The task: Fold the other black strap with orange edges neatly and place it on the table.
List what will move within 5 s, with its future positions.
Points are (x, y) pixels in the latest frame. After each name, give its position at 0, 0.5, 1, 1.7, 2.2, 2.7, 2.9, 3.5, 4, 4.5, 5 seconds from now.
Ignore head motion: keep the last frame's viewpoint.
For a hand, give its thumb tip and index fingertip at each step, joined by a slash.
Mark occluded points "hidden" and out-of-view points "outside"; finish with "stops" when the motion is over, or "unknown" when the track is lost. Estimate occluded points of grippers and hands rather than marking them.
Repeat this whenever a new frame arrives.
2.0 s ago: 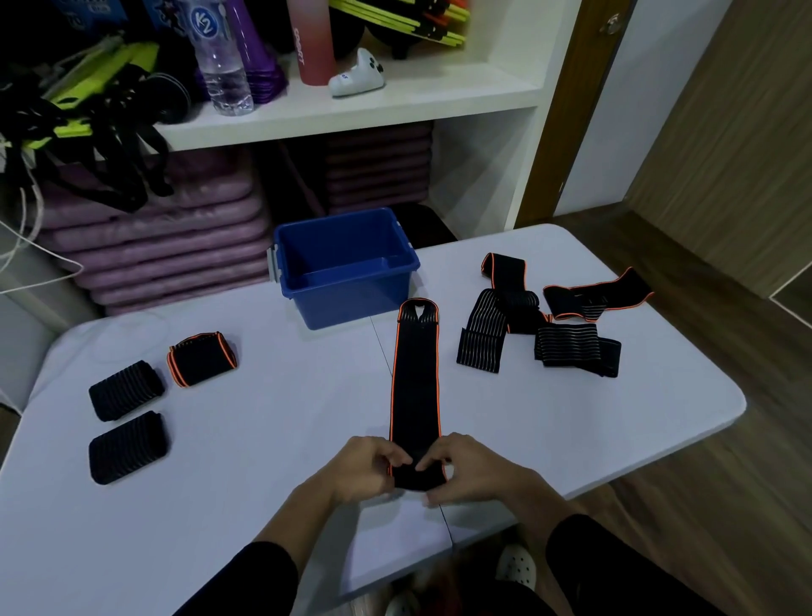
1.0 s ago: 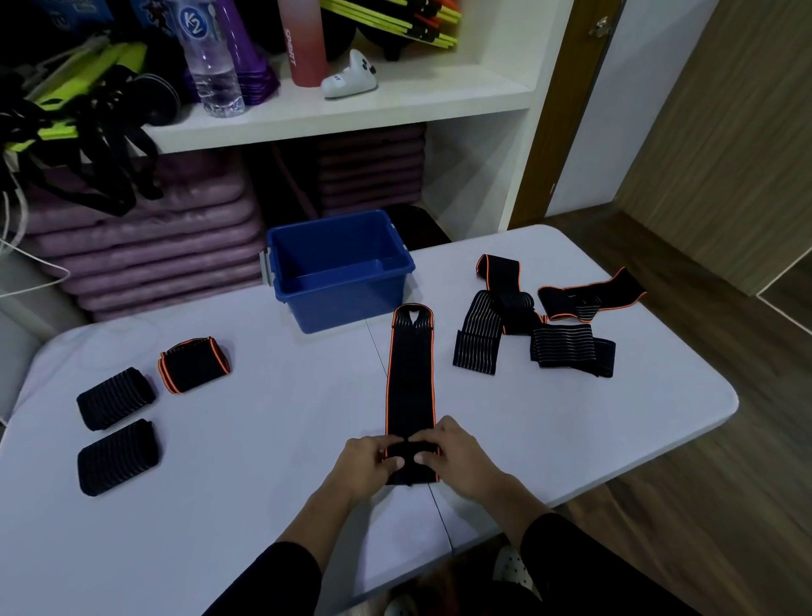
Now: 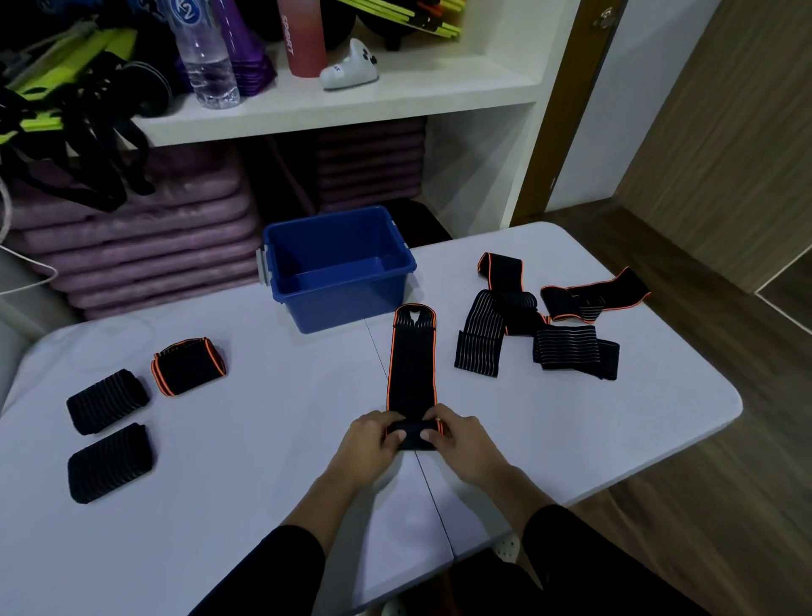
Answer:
black strap with orange edges: (412, 378) (413, 374) (410, 361) (403, 369) (388, 374) (387, 371) (349, 367) (210, 409) (206, 417) (196, 406) (204, 417)
left hand: (400, 430)/(407, 416) (399, 408)/(407, 399) (408, 396)/(406, 381) (409, 396)/(404, 376) (391, 377)/(378, 378) (377, 372)/(362, 356) (340, 371)/(325, 351) (190, 413)/(179, 406) (198, 425)/(175, 410) (225, 425)/(217, 413) (411, 407)/(416, 395)
right hand: (426, 431)/(426, 423) (425, 411)/(416, 399) (426, 398)/(418, 379) (428, 408)/(416, 373) (410, 370)/(416, 357) (401, 371)/(394, 351) (361, 367)/(354, 343) (222, 414)/(206, 387) (222, 418)/(203, 390) (278, 398)/(276, 377) (462, 389)/(463, 379)

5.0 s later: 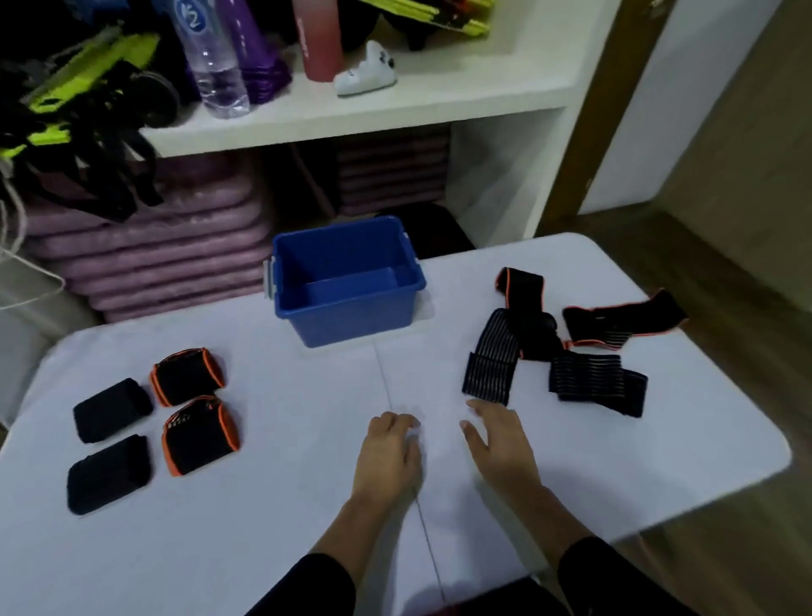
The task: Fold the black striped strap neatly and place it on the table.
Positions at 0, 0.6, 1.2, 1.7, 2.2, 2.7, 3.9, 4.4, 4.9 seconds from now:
black striped strap: (495, 353) (497, 349) (493, 356) (502, 355) (519, 338) (597, 294) (599, 250) (562, 254) (501, 283)
black striped strap: (594, 380) (595, 383) (588, 382) (592, 382) (599, 375) (651, 295) (622, 245) (577, 250) (510, 280)
left hand: (411, 438)/(418, 425) (495, 377)/(488, 353) (489, 376)/(483, 366) (499, 386)/(496, 368) (511, 340)/(515, 320) (618, 200)/(630, 171) (633, 96)/(624, 109) (575, 132)/(582, 132) (506, 120)/(514, 130)
right hand: (466, 423)/(469, 409) (556, 382)/(574, 350) (586, 355)/(579, 336) (570, 385)/(549, 361) (593, 330)/(584, 332) (658, 204)/(669, 192) (670, 108)/(677, 102) (614, 112)/(614, 92) (544, 128)/(552, 117)

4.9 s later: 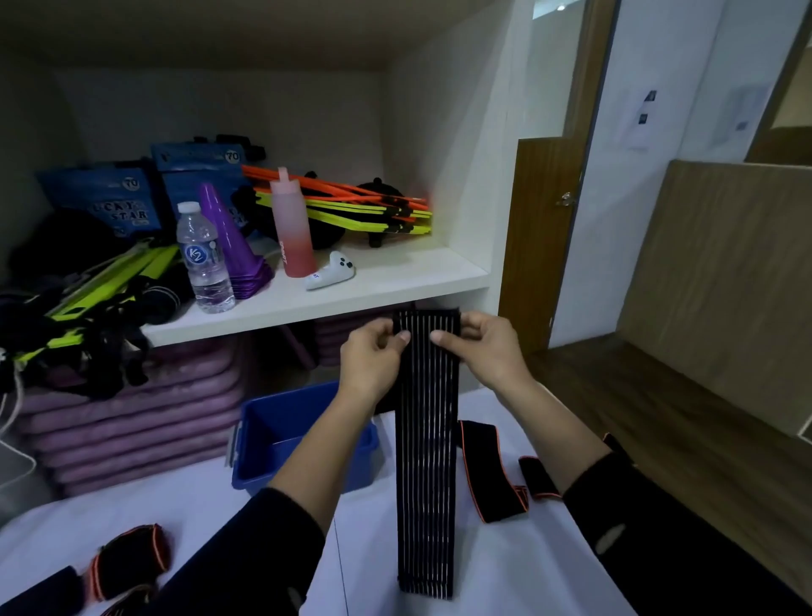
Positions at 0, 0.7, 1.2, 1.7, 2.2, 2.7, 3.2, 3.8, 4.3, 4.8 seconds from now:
black striped strap: (425, 451) (422, 414) (408, 565) (415, 614) outside outside outside (415, 615) outside outside
black striped strap: (428, 451) (423, 414) (410, 565) (416, 614) outside outside outside (415, 615) outside outside
left hand: (406, 330)/(409, 339) (400, 411)/(405, 417) outside outside outside outside outside outside outside outside
right hand: (432, 336)/(438, 328) (431, 412)/(437, 405) outside outside outside outside outside outside outside outside

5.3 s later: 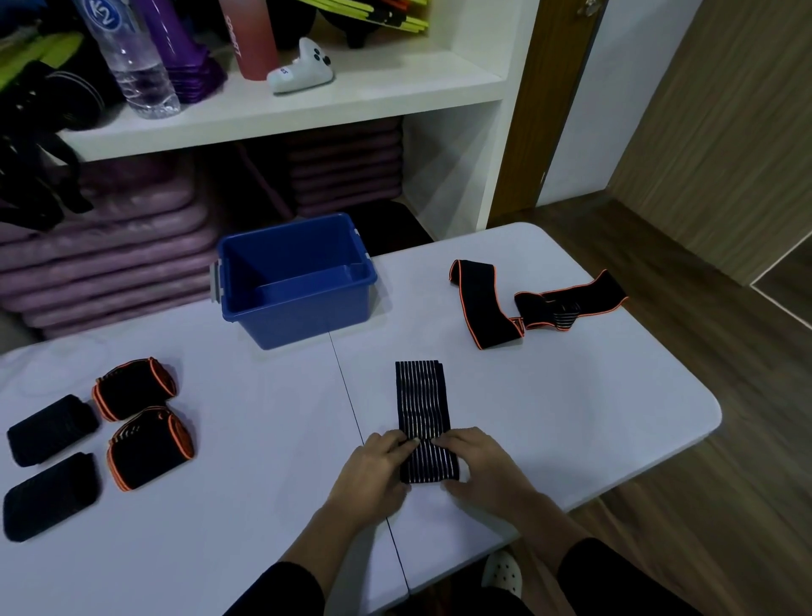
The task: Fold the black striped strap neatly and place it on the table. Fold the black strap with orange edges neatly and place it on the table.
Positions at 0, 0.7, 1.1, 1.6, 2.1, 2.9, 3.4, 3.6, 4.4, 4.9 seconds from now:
black striped strap: (424, 420) (428, 424) (433, 437) (432, 431) (355, 435) (23, 577) (24, 581) (21, 584) (18, 592) hidden
black striped strap: (424, 420) (428, 424) (433, 437) (432, 431) (355, 435) (23, 577) (24, 581) (21, 584) (18, 592) hidden
left hand: (409, 486)/(417, 436) (423, 480)/(417, 426) (413, 440)/(415, 434) (408, 417)/(410, 433) (337, 432)/(346, 439) outside/(4, 585) (12, 586)/outside (12, 589)/outside (245, 493)/(251, 485) (471, 368)/(470, 358)
right hand: (448, 480)/(435, 441) (443, 484)/(437, 431) (451, 439)/(450, 425) (447, 426)/(449, 414) (376, 432)/(378, 416) (68, 550)/(75, 524) (70, 557)/(79, 526) (67, 558)/(82, 519) (294, 460)/(296, 441) (509, 349)/(509, 348)

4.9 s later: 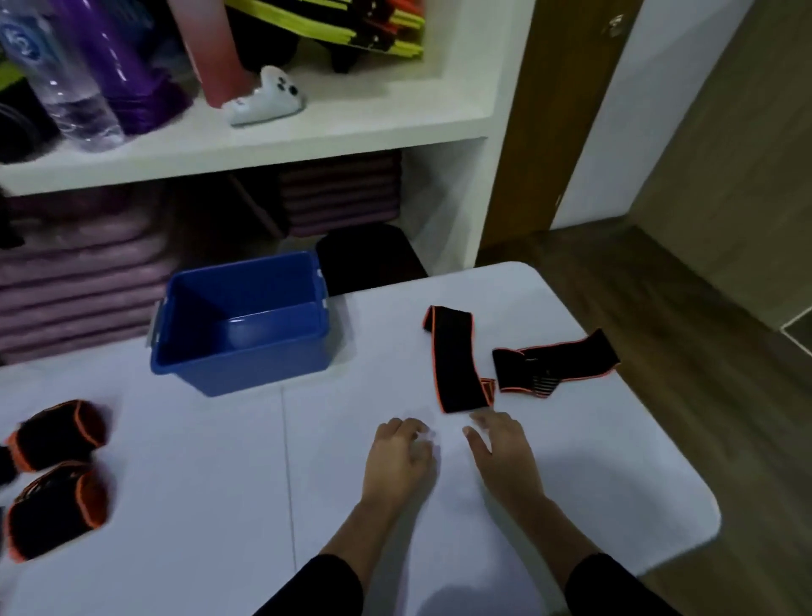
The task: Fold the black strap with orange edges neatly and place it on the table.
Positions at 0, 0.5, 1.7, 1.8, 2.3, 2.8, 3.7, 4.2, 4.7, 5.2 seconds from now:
black strap with orange edges: (454, 359) (456, 345) (473, 338) (475, 329) (478, 317) (504, 307) (501, 302) (443, 290) (497, 274) (470, 271)
black strap with orange edges: (556, 363) (553, 362) (541, 346) (539, 342) (536, 315) (518, 302) (533, 279) (488, 267) (525, 244) (510, 232)
left hand: (424, 443)/(426, 430) (508, 386)/(497, 370) (474, 301)/(483, 284) (467, 295)/(488, 276) (501, 227)/(512, 201) (549, 186)/(565, 146) (529, 160)/(540, 122) (523, 116)/(516, 116) (534, 83)/(527, 89) (541, 48)/(526, 64)
right hand: (468, 428)/(473, 421) (548, 402)/(548, 379) (527, 303)/(532, 282) (529, 305)/(529, 280) (549, 201)/(551, 186) (573, 152)/(555, 133) (561, 146)/(547, 103) (546, 107)/(536, 82) (558, 80)/(556, 56) (575, 50)/(573, 31)

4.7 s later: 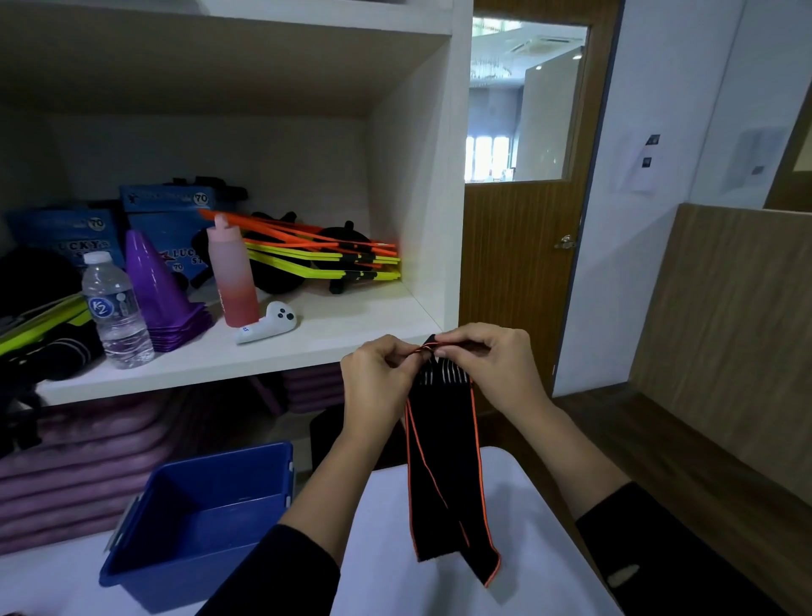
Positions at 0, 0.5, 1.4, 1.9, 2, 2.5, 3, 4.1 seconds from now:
black strap with orange edges: (424, 489) (398, 486) (411, 474) (394, 528) (397, 543) (368, 609) (370, 587) outside
black strap with orange edges: (450, 457) (437, 448) (445, 440) (434, 497) (434, 510) (403, 586) (403, 568) (403, 578)
left hand: (425, 349)/(422, 351) (423, 331)/(412, 342) (419, 373)/(405, 343) (404, 425)/(410, 400) (395, 427)/(402, 402) (372, 488)/(379, 476) (365, 497)/(367, 489) (366, 566)/(370, 555)
right hand: (440, 348)/(438, 332) (446, 333)/(443, 321) (454, 363)/(463, 338) (448, 431)/(452, 403) (444, 433)/(448, 404) (407, 495)/(413, 483) (396, 494)/(402, 481) (406, 565)/(423, 542)

